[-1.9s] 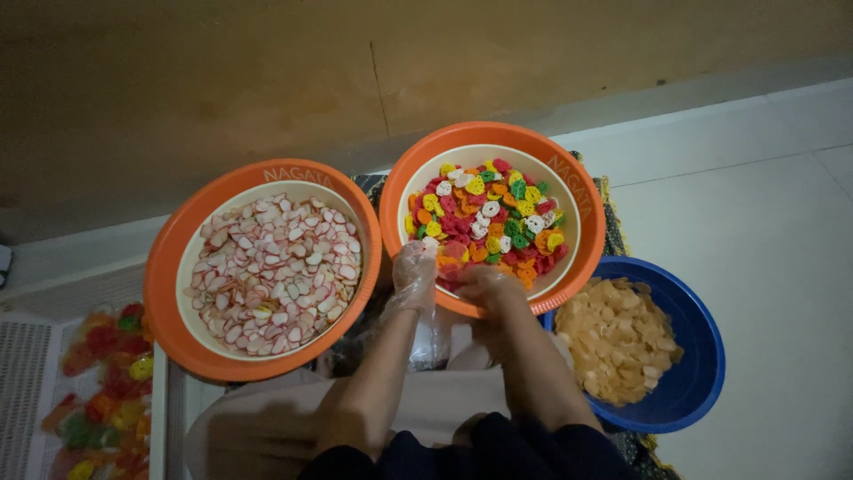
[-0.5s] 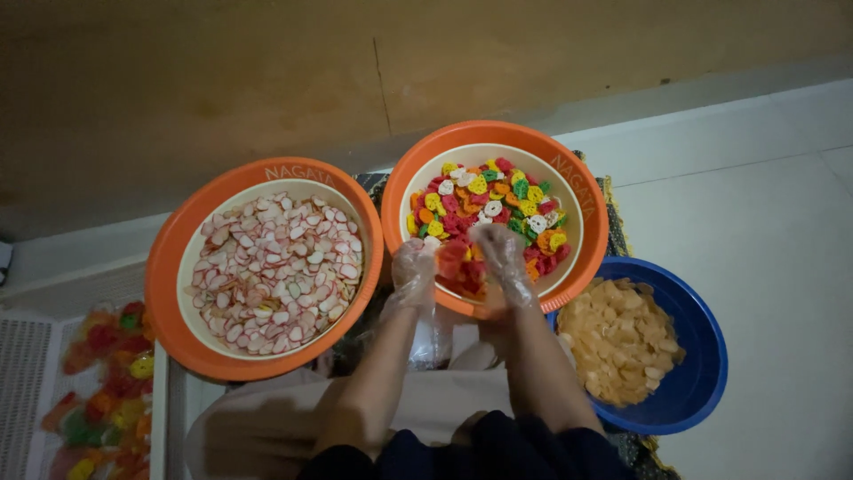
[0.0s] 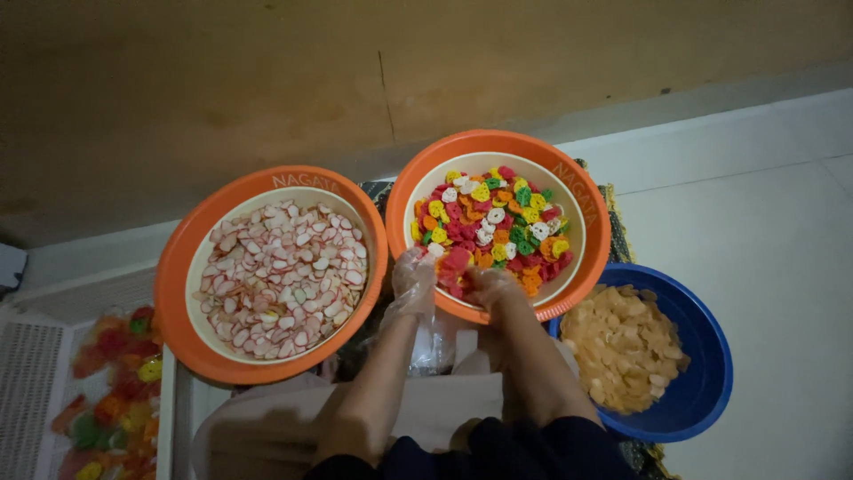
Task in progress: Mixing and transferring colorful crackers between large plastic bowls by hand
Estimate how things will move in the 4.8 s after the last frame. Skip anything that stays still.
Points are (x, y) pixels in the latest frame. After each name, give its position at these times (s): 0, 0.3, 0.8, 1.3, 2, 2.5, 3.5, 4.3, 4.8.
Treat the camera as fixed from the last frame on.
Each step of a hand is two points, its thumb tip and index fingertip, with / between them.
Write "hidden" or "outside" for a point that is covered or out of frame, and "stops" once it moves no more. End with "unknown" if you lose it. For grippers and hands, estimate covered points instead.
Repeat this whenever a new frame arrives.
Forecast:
small clear plastic bag of colorful crackers: (435, 276) (434, 275) (433, 276) (440, 276) (440, 274) (437, 277) (437, 279) (444, 277) (453, 275)
right hand: (461, 302)/(465, 288) (464, 302)/(468, 288) (470, 296)/(473, 284) (449, 269)/(459, 261) (449, 254)/(451, 247) (481, 265)/(487, 266) (484, 259)/(476, 266) (457, 261)/(459, 258) (463, 259)/(459, 254)

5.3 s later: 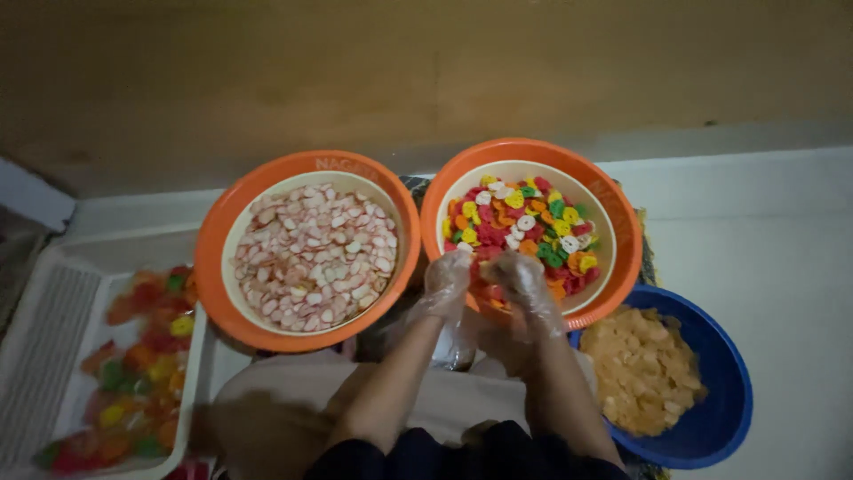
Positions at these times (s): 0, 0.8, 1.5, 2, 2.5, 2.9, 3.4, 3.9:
small clear plastic bag of colorful crackers: (477, 283) (410, 310) (232, 351) (219, 399) (145, 393) (148, 411) stops
left hand: (467, 250)/(463, 257) (405, 296)/(391, 273) (223, 334)/(224, 329) (147, 380)/(150, 381) (128, 399)/(135, 411) (269, 326)/(267, 327) (425, 283)/(410, 277) (447, 313)/(434, 320)
right hand: (495, 279)/(491, 276) (405, 291)/(405, 286) (215, 331)/(216, 329) (202, 369)/(195, 369) (151, 357)/(168, 382) (300, 289)/(294, 280) (536, 266)/(534, 259) (496, 266)/(493, 259)

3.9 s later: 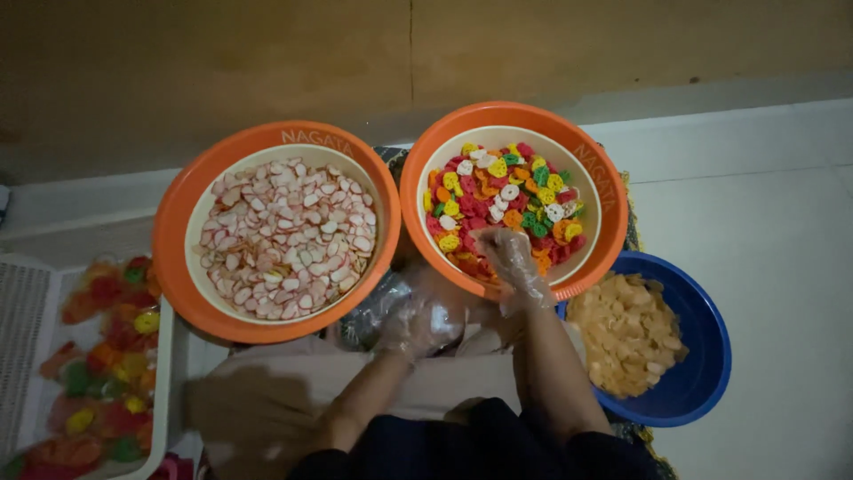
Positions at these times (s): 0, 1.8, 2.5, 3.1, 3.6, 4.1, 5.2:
small clear plastic bag of colorful crackers: (433, 320) (446, 253) stops
left hand: (429, 299)/(417, 307) (424, 250)/(440, 236) (413, 244)/(405, 239) (406, 240)/(411, 243) (412, 247)/(409, 239) (407, 241)/(410, 244) (443, 249)/(439, 249)
right hand: (478, 246)/(474, 238) (452, 252)/(456, 244) (473, 243)/(478, 247) (471, 253)/(471, 238) (472, 252)/(475, 241) (489, 229)/(495, 238) (460, 244)/(463, 242)

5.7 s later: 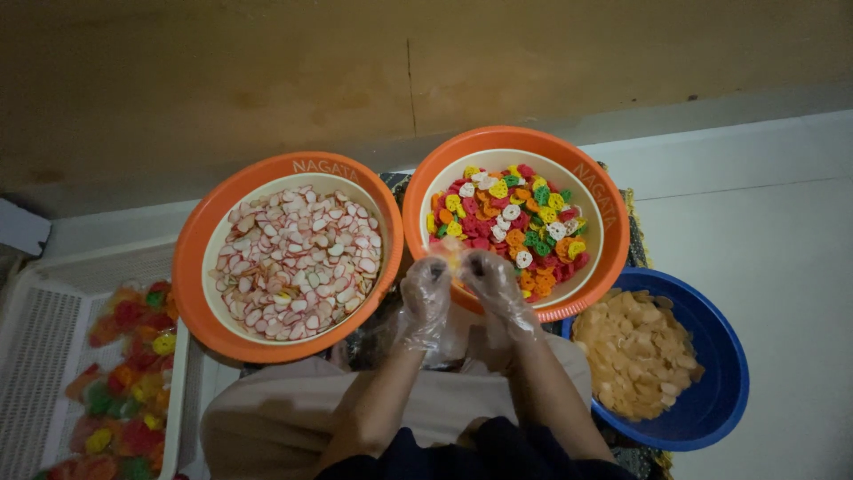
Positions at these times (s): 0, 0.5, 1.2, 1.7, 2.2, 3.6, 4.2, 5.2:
left hand: (452, 266)/(447, 266) (468, 265)/(452, 253) (465, 274)/(459, 265) (442, 253)/(426, 258) (442, 263)/(445, 251) (447, 257)/(451, 242) stops
right hand: (455, 268)/(462, 260) (472, 256)/(474, 262) (475, 253)/(473, 247) (496, 269)/(510, 254) (491, 279)/(495, 279) (470, 284)/(473, 260) (484, 249)/(489, 243) (491, 263)/(492, 267)

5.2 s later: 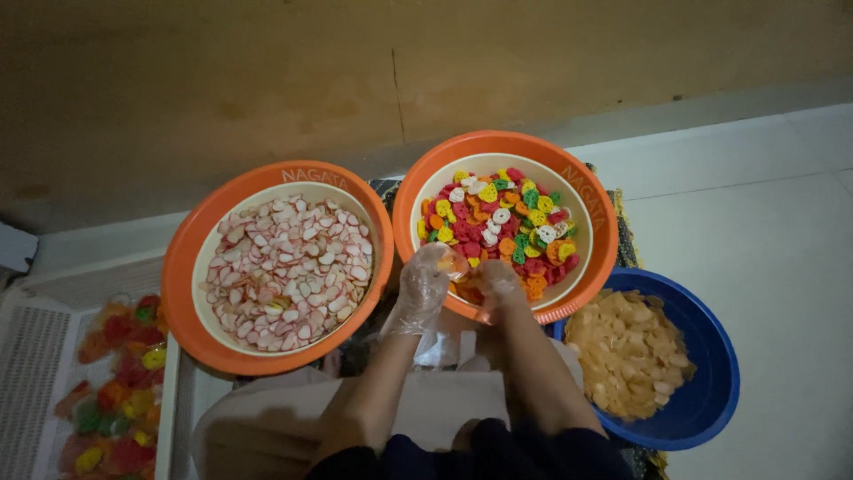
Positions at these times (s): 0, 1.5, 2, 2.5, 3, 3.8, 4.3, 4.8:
small clear plastic bag of colorful crackers: (452, 264) (438, 254) (448, 260) (457, 276) (445, 255) (438, 255) (447, 264) (455, 272)
left hand: (433, 261)/(443, 246) (434, 257)/(440, 238) (438, 260)/(448, 248) (465, 265)/(457, 259) (447, 259)/(438, 239) (424, 258)/(432, 233) (437, 266)/(444, 246) (447, 269)/(453, 254)
right hand: (482, 268)/(484, 272) (433, 284)/(436, 277) (477, 263)/(482, 268) (463, 266)/(457, 259) (475, 255)/(479, 257) (436, 281)/(446, 274) (461, 276)/(467, 268) (464, 261)/(459, 252)

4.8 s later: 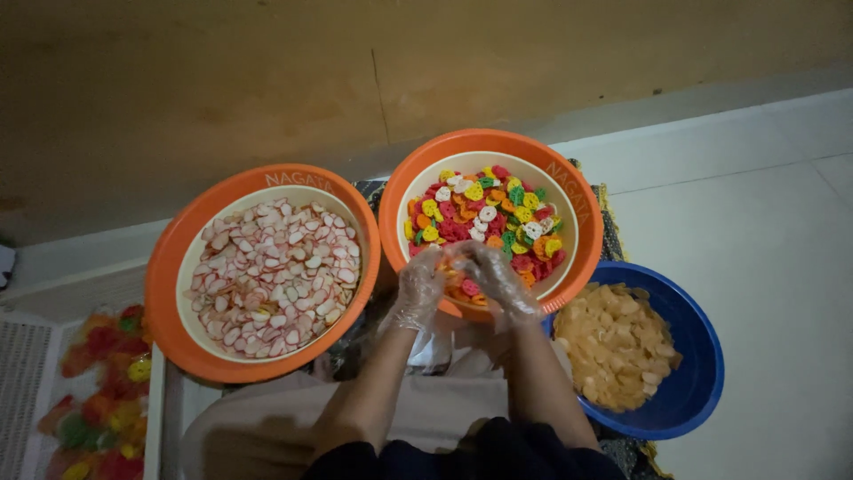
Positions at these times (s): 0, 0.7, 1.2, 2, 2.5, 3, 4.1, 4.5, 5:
left hand: (438, 268)/(444, 253) (439, 262)/(441, 251) (433, 262)/(438, 248) (444, 268)/(446, 251) (439, 261)/(439, 246) (435, 263)/(428, 252) stops
right hand: (455, 259)/(450, 250) (474, 246)/(471, 242) (451, 290)/(468, 284) (442, 264)/(447, 252) (440, 253)/(440, 254) (454, 266)/(449, 263) (444, 262)/(448, 262) (446, 250)/(449, 248) (452, 266)/(469, 264)

